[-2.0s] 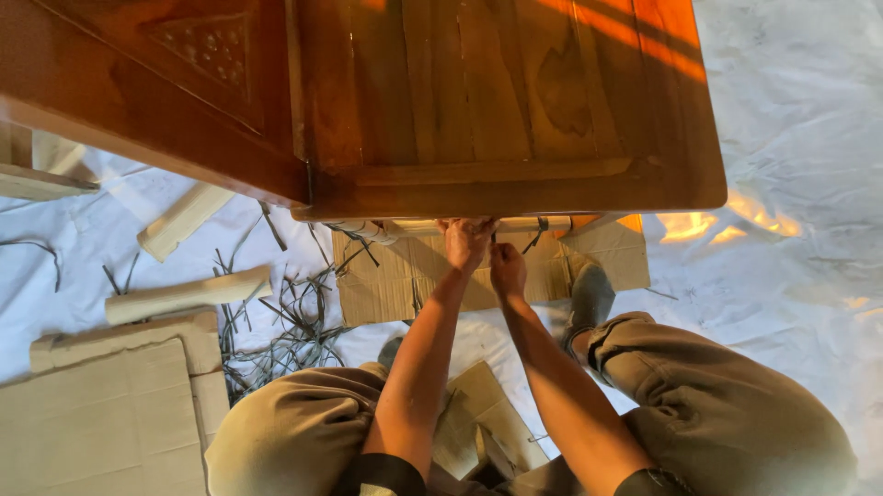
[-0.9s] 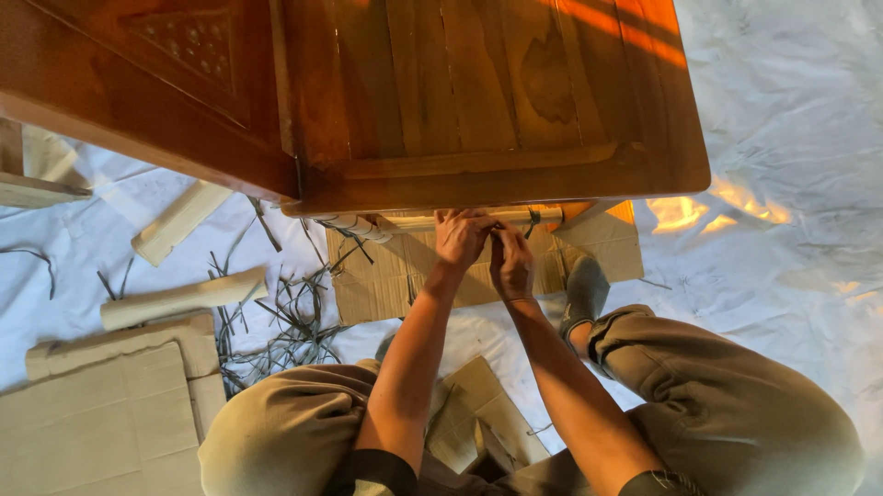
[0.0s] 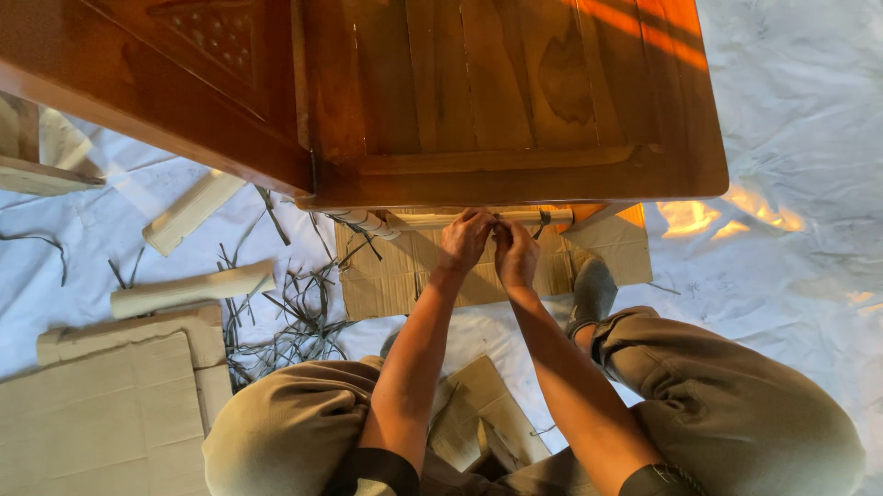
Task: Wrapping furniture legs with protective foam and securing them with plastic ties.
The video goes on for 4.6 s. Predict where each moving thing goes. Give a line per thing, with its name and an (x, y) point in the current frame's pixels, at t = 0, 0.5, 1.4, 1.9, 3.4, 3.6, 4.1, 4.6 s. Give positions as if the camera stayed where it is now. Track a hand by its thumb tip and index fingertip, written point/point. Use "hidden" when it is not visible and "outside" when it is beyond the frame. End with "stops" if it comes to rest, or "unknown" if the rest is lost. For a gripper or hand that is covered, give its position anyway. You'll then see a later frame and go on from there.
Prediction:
left hand: (491, 223)/(494, 225) (488, 218)/(487, 212) (483, 216)/(482, 218) (479, 213)/(475, 221) (489, 222)/(486, 220) (490, 223)/(487, 221) (491, 221)/(498, 213) (493, 222)/(492, 216)

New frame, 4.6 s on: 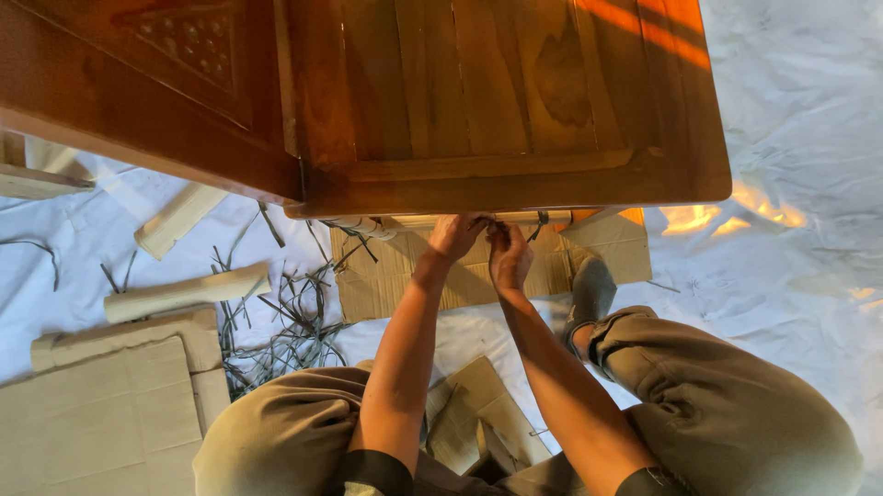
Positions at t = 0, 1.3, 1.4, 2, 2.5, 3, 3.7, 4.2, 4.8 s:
left hand: (490, 223)/(489, 218) (485, 225)/(485, 222) (485, 225)/(486, 223) (486, 223)/(482, 219) (484, 226)/(487, 221) (487, 224)/(482, 221) (482, 224)/(486, 218) (487, 231)/(493, 225) (472, 268)/(490, 252)
right hand: (494, 225)/(491, 226) (483, 228)/(487, 219) (487, 227)/(489, 222) (489, 226)/(490, 222) (488, 228)/(490, 224) (487, 231)/(489, 226) (489, 238)/(493, 238) (497, 231)/(496, 235) (487, 290)/(490, 301)

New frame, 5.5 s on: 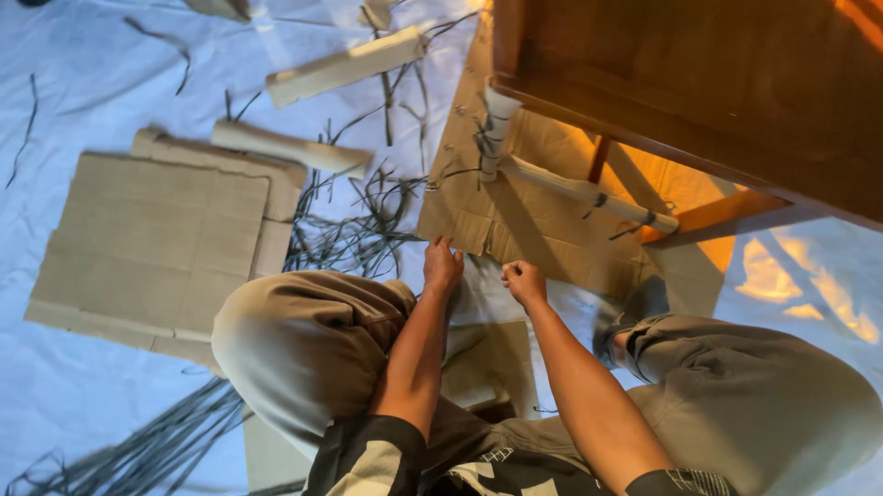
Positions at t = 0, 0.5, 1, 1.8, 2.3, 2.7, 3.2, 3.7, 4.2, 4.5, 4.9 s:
black plastic tie: hidden hidden (418, 229) (524, 265) (566, 250) (563, 260) (563, 233) (563, 238) (576, 193) stops
left hand: (460, 253)/(453, 239) (409, 245)/(402, 233) (435, 235)/(436, 227) (530, 255)/(527, 250) (556, 278)/(552, 273) (568, 197)/(577, 189) (581, 176)/(576, 179) (582, 180)/(576, 181) (571, 181)/(568, 179) (580, 185)/(576, 184) (585, 182)/(577, 182)
right hand: (506, 270)/(504, 271) (497, 280)/(496, 281) (503, 278)/(502, 279) (533, 227)/(533, 232) (567, 239)/(564, 246) (566, 236)/(564, 236) (573, 208)/(574, 209) (578, 207)/(575, 206) (590, 195)/(582, 206) (591, 175)/(584, 188) (582, 173)/(577, 187)

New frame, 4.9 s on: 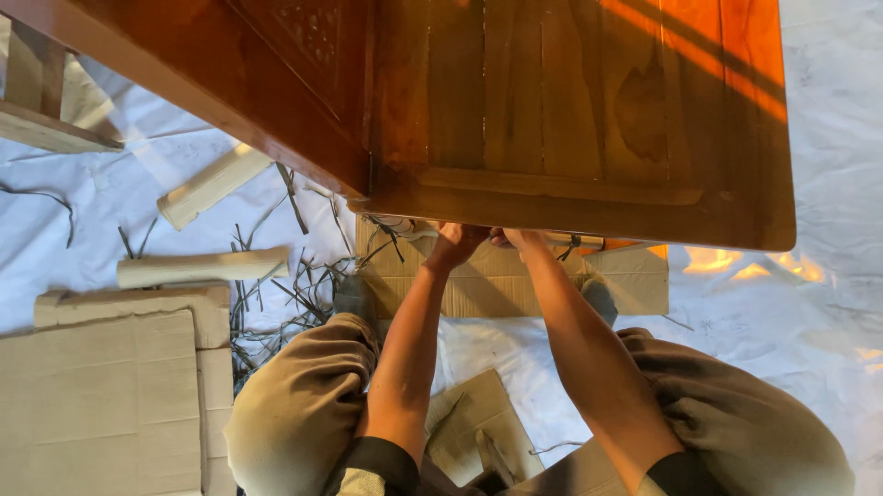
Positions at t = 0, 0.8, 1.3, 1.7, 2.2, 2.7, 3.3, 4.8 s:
right hand: (488, 215)/(491, 225) (491, 241)/(498, 242) (480, 260)/(483, 253) (487, 259)/(495, 256) (487, 251)/(483, 247) (491, 240)/(493, 238) (497, 245)/(497, 242) (497, 251)/(491, 246)

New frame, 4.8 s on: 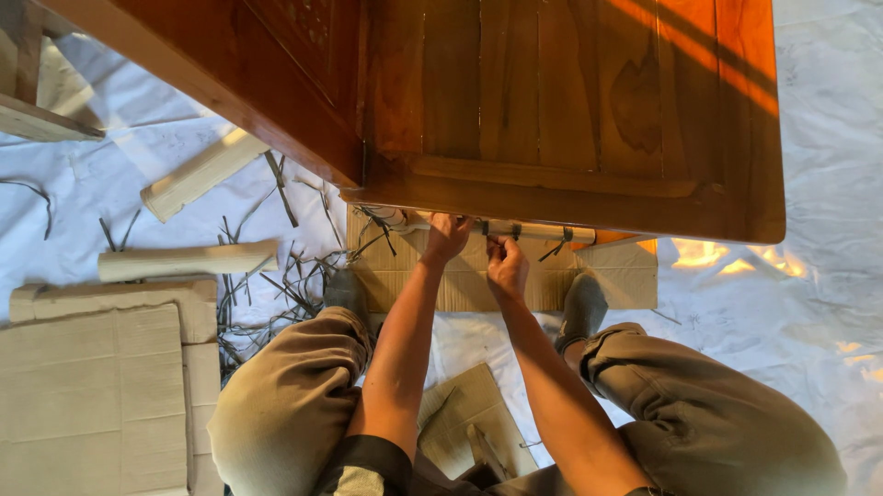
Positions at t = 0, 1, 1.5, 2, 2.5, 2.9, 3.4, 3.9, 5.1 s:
left hand: (473, 217)/(466, 222) (486, 226)/(481, 215) (482, 228)/(479, 226) (482, 230)/(475, 221) (483, 232)/(473, 224) (483, 232)/(475, 224) (480, 229)/(474, 224) (482, 231)/(480, 227) (483, 224)/(470, 224)

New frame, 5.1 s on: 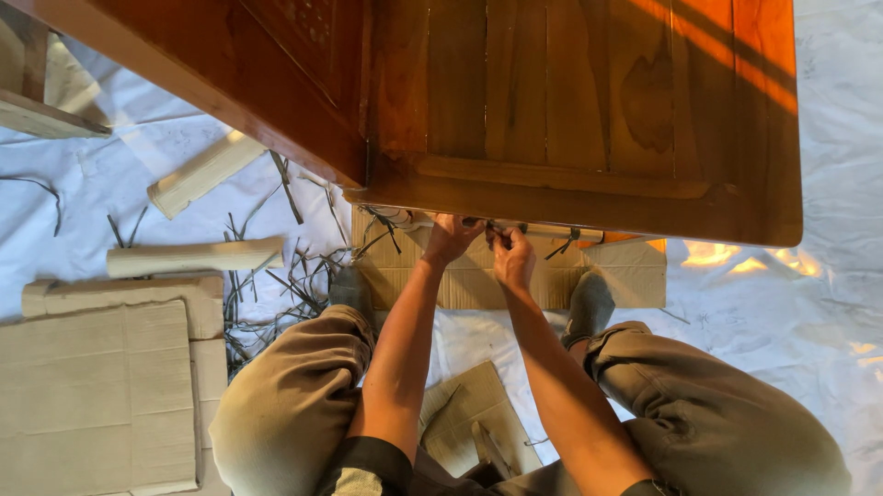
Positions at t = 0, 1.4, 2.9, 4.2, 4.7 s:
left hand: (489, 222)/(475, 222) (474, 237)/(482, 211) (431, 323)/(430, 312) (361, 286)/(352, 270) (371, 273)/(362, 257)
right hand: (494, 236)/(495, 235) (471, 302)/(482, 306) (440, 328)/(438, 324) (426, 355)/(435, 324) (416, 358)/(436, 324)

